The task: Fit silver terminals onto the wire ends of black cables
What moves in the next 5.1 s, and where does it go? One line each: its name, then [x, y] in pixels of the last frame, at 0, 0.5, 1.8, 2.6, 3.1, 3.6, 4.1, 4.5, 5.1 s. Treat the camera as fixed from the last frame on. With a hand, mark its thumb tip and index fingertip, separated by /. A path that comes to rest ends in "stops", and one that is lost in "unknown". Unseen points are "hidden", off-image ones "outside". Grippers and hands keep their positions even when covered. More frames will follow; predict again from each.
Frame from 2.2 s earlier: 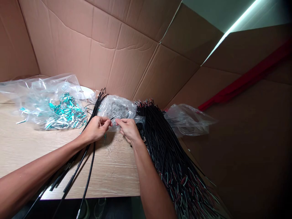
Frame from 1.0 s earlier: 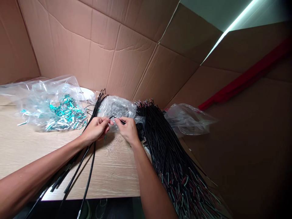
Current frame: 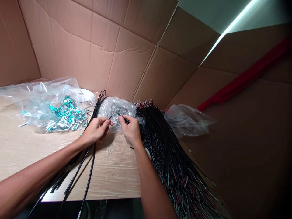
black cable: [78, 173] [78, 174] [77, 173] [79, 173] [83, 172] stops
right hand: [119, 117]/[118, 121] [116, 119]/[116, 120] [116, 119]/[116, 123] [115, 119]/[115, 123] [114, 118]/[115, 123] [120, 114]/[117, 122] [117, 117]/[115, 123] [117, 118]/[115, 126] [116, 118]/[114, 123]

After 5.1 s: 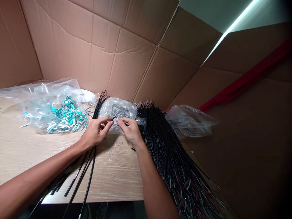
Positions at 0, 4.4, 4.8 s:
black thread snips: [126, 123] [77, 101] [122, 117]
left hand: [115, 124]/[115, 125] [112, 122]/[110, 131] [113, 122]/[114, 130]
right hand: [116, 119]/[115, 124] [75, 105]/[72, 103] [114, 118]/[116, 117]

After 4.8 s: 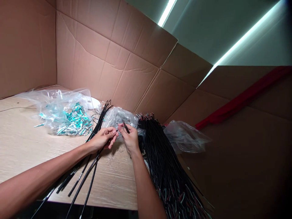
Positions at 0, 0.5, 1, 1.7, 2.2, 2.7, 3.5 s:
black thread snips: [126, 127] [126, 127] [128, 128] [127, 129] [129, 130] [132, 130] [126, 133]
black cable: [85, 176] [86, 178] [83, 177] [80, 180] stops
left hand: [118, 131]/[117, 138] [119, 133]/[117, 138] [119, 134]/[117, 140] [119, 132]/[117, 137] [119, 133]/[122, 131] [119, 131]/[118, 136] [118, 130]/[113, 137]
right hand: [119, 127]/[120, 126] [121, 127]/[119, 130] [123, 128]/[123, 129] [122, 131]/[123, 133] [121, 129]/[121, 130] [126, 126]/[124, 131] [120, 129]/[116, 134]

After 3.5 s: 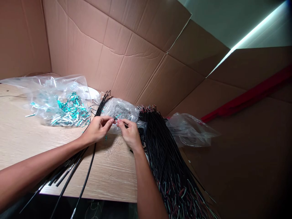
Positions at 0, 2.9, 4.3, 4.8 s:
black thread snips: [125, 124] [97, 96] [283, 188] [175, 163]
black cable: [73, 173] [73, 170] [147, 136] [84, 178]
left hand: [117, 121]/[111, 128] [114, 121]/[108, 126] [111, 113]/[118, 124] [115, 119]/[111, 128]
right hand: [118, 120]/[115, 125] [94, 95]/[91, 97] [246, 159]/[241, 153] [157, 156]/[151, 154]

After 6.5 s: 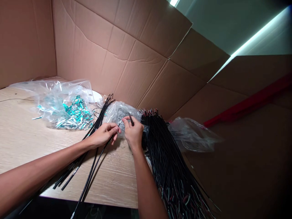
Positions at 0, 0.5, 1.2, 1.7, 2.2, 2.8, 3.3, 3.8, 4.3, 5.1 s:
black thread snips: [131, 120] [132, 122] [137, 121] [132, 122] [127, 126] [126, 125] [126, 129] [128, 126] [127, 129] [126, 126]
black cable: [93, 173] [96, 174] [96, 174] [95, 174] [91, 174] [83, 173] [83, 174] [82, 174] [82, 174] [85, 174]
left hand: [122, 127]/[120, 134] [122, 127]/[118, 136] [122, 128]/[118, 136] [121, 127]/[117, 135] [122, 127]/[118, 135] [115, 121]/[114, 126] [120, 128]/[116, 134] [118, 125]/[117, 130] [112, 130]/[111, 134] [120, 122]/[117, 129]
right hand: [124, 119]/[123, 121] [123, 120]/[123, 121] [128, 119]/[128, 121] [123, 122]/[123, 122] [120, 123]/[120, 125] [123, 125]/[122, 125] [118, 126]/[119, 133] [123, 125]/[123, 126] [121, 127]/[123, 136] [121, 125]/[121, 124]

